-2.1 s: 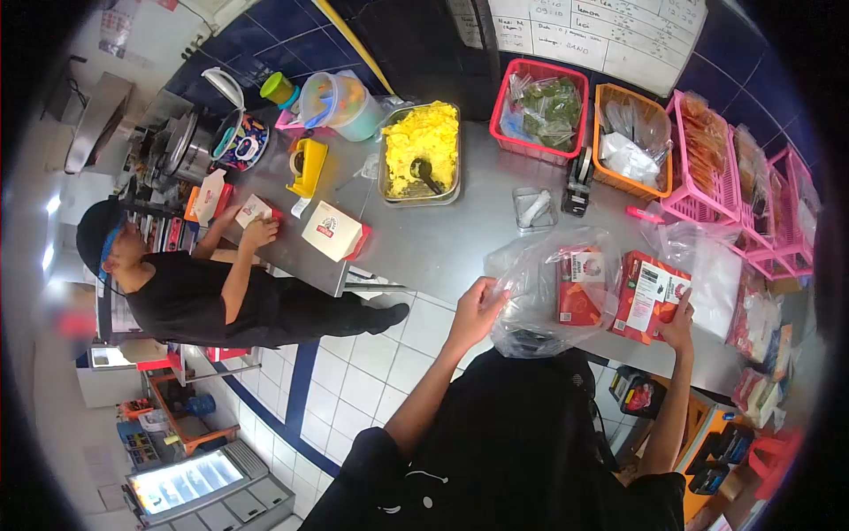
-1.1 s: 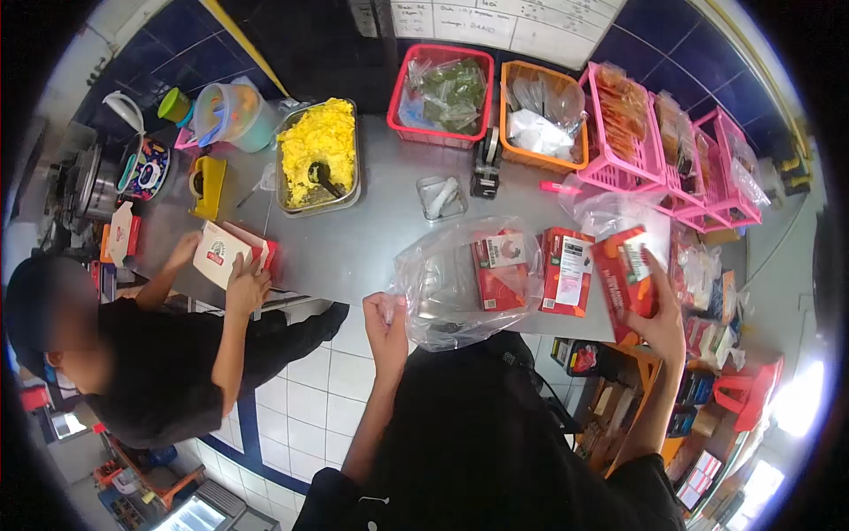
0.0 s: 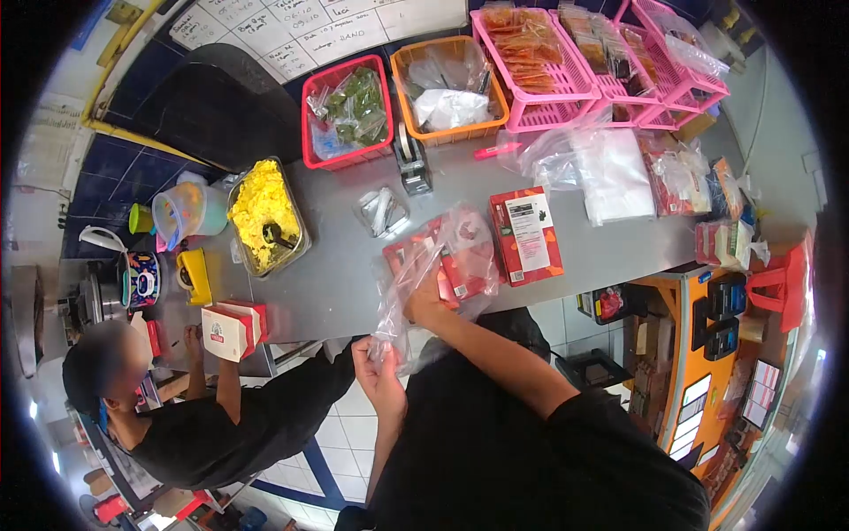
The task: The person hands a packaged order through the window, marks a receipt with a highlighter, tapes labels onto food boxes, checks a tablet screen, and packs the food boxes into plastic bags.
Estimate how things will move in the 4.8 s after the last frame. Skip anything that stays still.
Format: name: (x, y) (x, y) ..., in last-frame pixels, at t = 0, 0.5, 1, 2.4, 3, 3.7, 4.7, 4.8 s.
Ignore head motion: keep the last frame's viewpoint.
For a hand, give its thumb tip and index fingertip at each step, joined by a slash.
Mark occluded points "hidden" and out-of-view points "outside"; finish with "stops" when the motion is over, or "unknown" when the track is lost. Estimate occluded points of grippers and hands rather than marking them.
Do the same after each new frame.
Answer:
clear plastic carrier bag: (435, 281) (432, 286) (436, 284) (442, 277) (444, 270) (437, 273) (442, 264) (442, 263)
red food box with white label: (527, 235) (521, 223) (589, 210) (589, 219) (590, 213) (449, 310) (410, 278) (411, 277)
red food box: hidden hidden (525, 238) (477, 253) (466, 251) stops
left hand: (386, 341)/(379, 340) (376, 318)/(373, 328) (379, 318)/(378, 329) (407, 348)/(404, 300) (388, 340)/(384, 290) (403, 347)/(390, 293) (390, 280)/(398, 271) (392, 278)/(401, 270)
right hand: (396, 281)/(393, 247) (508, 255)/(540, 199) (575, 231)/(604, 189) (459, 271)/(506, 221) (567, 220)/(581, 192) (464, 315)/(468, 254) (478, 240)/(487, 214) (480, 242)/(492, 214)

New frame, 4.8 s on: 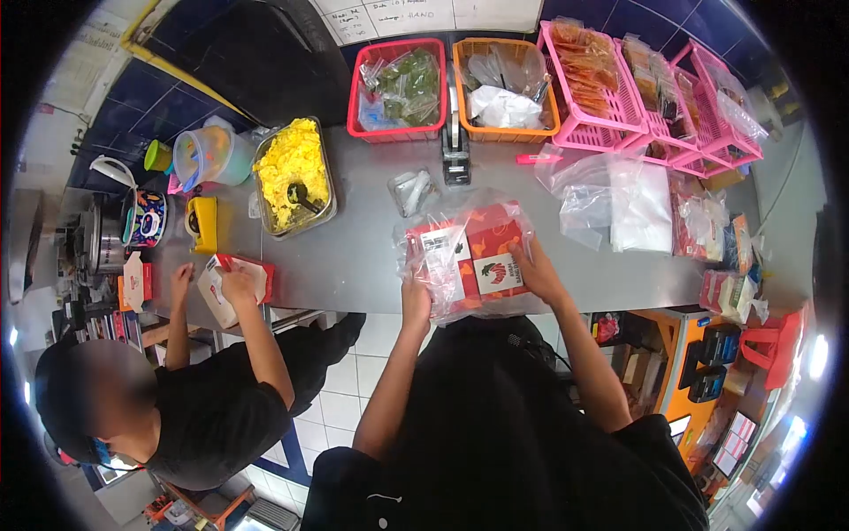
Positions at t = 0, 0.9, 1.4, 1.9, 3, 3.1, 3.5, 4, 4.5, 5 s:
clear disposable plastic gloves: hidden (507, 89) (531, 50) (608, 95) (601, 160) (551, 150) (509, 226) hidden hidden hidden
left hand: (419, 261)/(426, 255) (332, 297)/(330, 286) (481, 117)/(463, 95) (516, 108)/(519, 98) (511, 93)/(526, 95) (526, 140)/(531, 132) (456, 241)/(420, 184) (418, 202)/(421, 193) (414, 247)/(395, 211) (400, 286)/(386, 237)
right hand: (513, 243)/(528, 219) (506, 98)/(512, 92) (546, 42)/(545, 48) (642, 97)/(635, 101) (624, 160)/(619, 160) (585, 159)/(585, 150) (517, 193)/(502, 197) (463, 191)/(460, 183) (480, 205)/(475, 187) (625, 216)/(617, 215)

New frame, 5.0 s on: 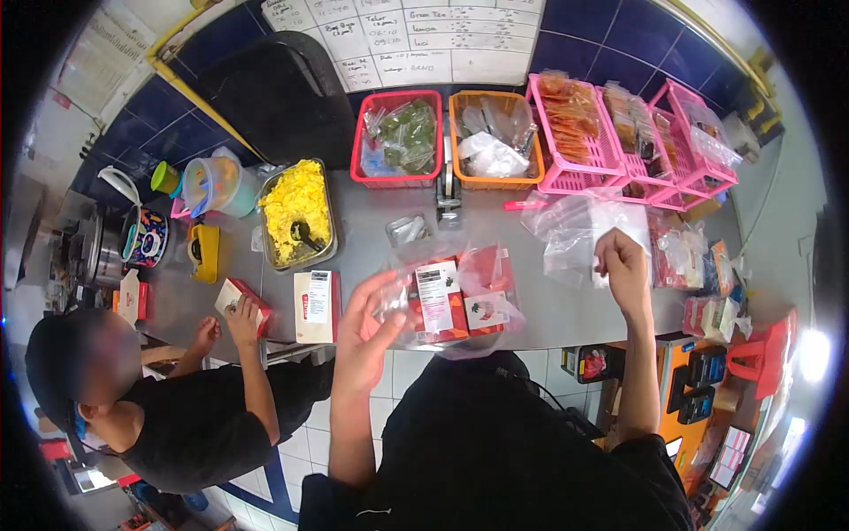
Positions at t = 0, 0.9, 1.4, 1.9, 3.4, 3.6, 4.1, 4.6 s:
clear plastic carrier bag: (455, 297) (471, 286) (469, 286) (461, 282) (461, 282) (473, 292) (465, 285) (463, 292)
left hand: (403, 313)/(391, 271) (471, 301)/(462, 244) (419, 316)/(391, 223) (358, 286)/(369, 283) (504, 298)/(442, 252) (495, 298)/(481, 267) (480, 283)/(481, 254) (501, 280)/(484, 264)
right hand: (599, 251)/(592, 251) (511, 299)/(522, 242) (546, 269)/(562, 224) (520, 270)/(513, 273) (499, 350)/(502, 343) (488, 376)/(487, 359) (457, 333)/(466, 265) (460, 283)/(468, 261)

